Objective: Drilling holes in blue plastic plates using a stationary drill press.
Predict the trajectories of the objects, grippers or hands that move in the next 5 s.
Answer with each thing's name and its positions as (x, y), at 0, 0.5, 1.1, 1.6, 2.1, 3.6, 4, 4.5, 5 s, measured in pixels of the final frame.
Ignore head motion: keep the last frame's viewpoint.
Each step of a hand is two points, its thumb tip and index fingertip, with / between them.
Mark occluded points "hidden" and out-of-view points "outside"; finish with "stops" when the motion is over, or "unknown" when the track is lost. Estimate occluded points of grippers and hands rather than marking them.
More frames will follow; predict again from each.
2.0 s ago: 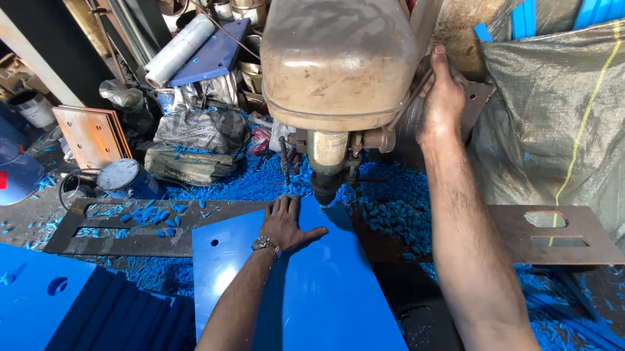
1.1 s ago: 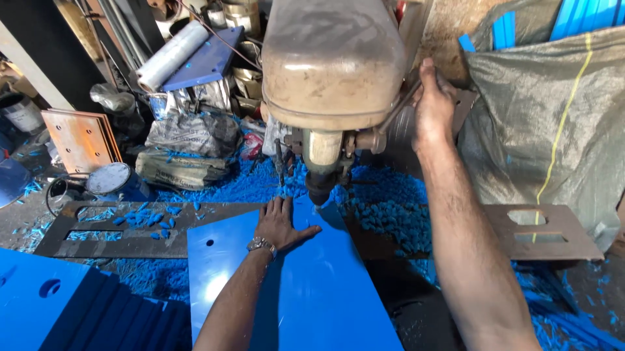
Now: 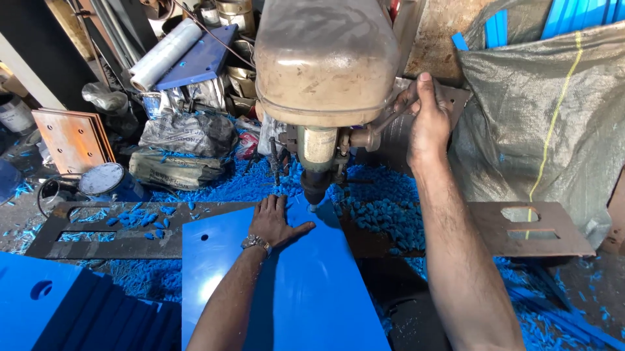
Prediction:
drill press feed handle: (387, 118) (389, 126) (392, 128) (393, 129) (391, 137) (390, 141) (389, 145) (393, 142) (388, 145)
right hand: (426, 75)/(410, 95) (431, 84)/(413, 108) (436, 95)/(415, 117) (435, 104)/(413, 129) (431, 109)/(411, 133) (433, 133)/(408, 152) (431, 142)/(408, 161) (429, 152)/(409, 164) (429, 152)/(410, 166)

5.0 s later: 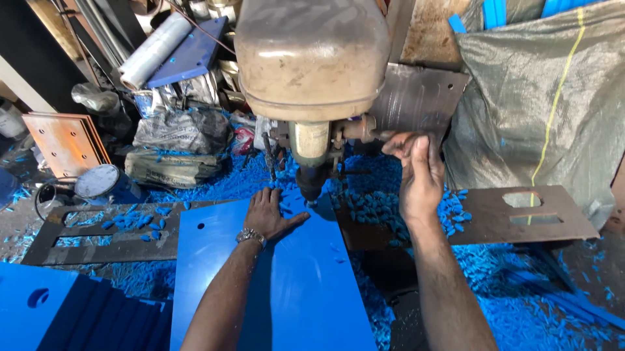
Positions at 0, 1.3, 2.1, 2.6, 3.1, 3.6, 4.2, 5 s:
blue plastic plate: (274, 283) (274, 281) (271, 277) (265, 293) (238, 316) (258, 329) (267, 313) (267, 314)
drill press feed handle: (380, 136) (375, 137) (361, 140) (358, 129) stops
left hand: (306, 218)/(279, 193) (307, 219)/(279, 194) (305, 218)/(275, 185) outside/(273, 313) outside outside outside/(145, 342) (149, 347)/(124, 340)
right hand: (424, 141)/(406, 156) (417, 159)/(398, 168) (391, 181)/(375, 200) (351, 282)/(344, 285) outside/(319, 350) outside outside outside

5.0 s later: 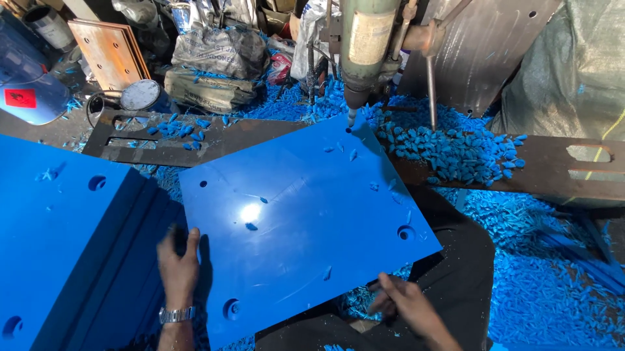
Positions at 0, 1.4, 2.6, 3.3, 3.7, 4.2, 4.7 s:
drill press feed handle: (433, 38) (421, 55) (436, 31) (448, 16) stops
left hand: (198, 233)/(176, 226) (332, 161)/(303, 125) stops
right hand: (389, 277)/(376, 292) (417, 126)/(419, 130) outside outside outside outside outside

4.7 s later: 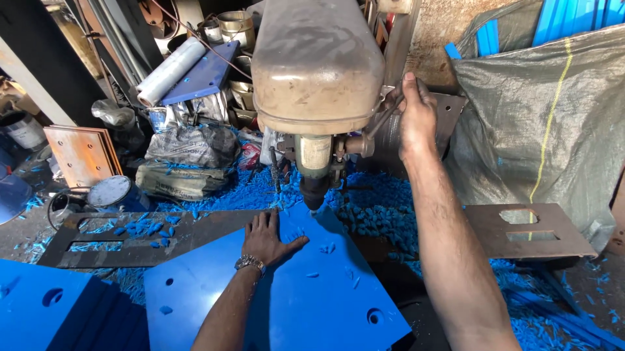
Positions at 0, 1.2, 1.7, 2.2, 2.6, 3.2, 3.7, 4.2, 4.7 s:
drill press feed handle: (380, 124) (376, 131) (374, 125) (377, 129) (377, 127) (376, 128) (375, 133) stops
right hand: (412, 74)/(396, 89) (416, 80)/(404, 95) (413, 85)/(398, 106) (420, 86)/(404, 106) (418, 85)/(402, 112) (414, 95)/(399, 124) (416, 99)/(399, 128) (413, 109)/(399, 136) (412, 114)/(397, 140)

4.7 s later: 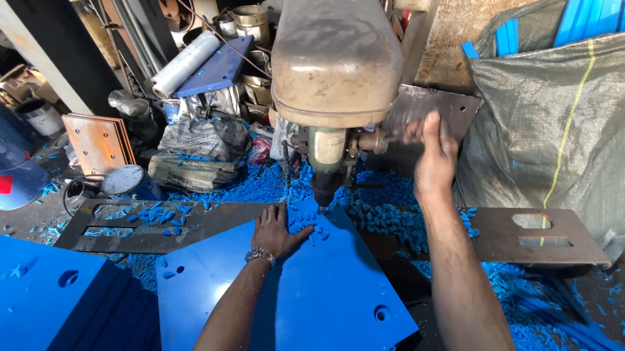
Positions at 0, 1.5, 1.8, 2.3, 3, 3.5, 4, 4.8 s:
right hand: (434, 117)/(417, 144) (434, 145)/(417, 160) (434, 152)/(416, 166) (434, 150)/(417, 163) (426, 163)/(409, 179) (429, 174)/(409, 187) (429, 167)/(412, 177) (386, 146)/(383, 159)

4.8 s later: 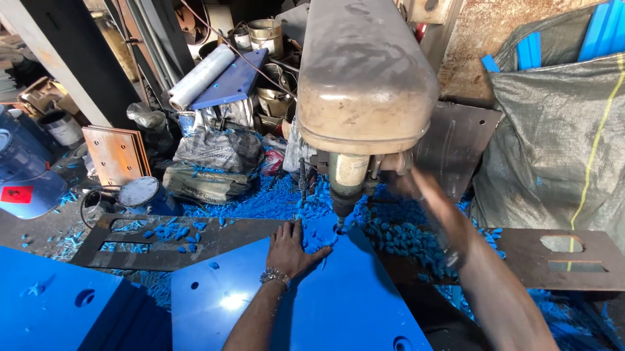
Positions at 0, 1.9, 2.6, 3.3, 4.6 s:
blue plastic plate: (295, 312) (285, 331) (293, 340) (281, 338) outside
left hand: (331, 250)/(299, 221) (193, 345)/(190, 337) (204, 319)/(202, 314) (191, 342)/(184, 332) (203, 335)/(199, 320)
right hand: (403, 165)/(399, 177) outside outside outside outside

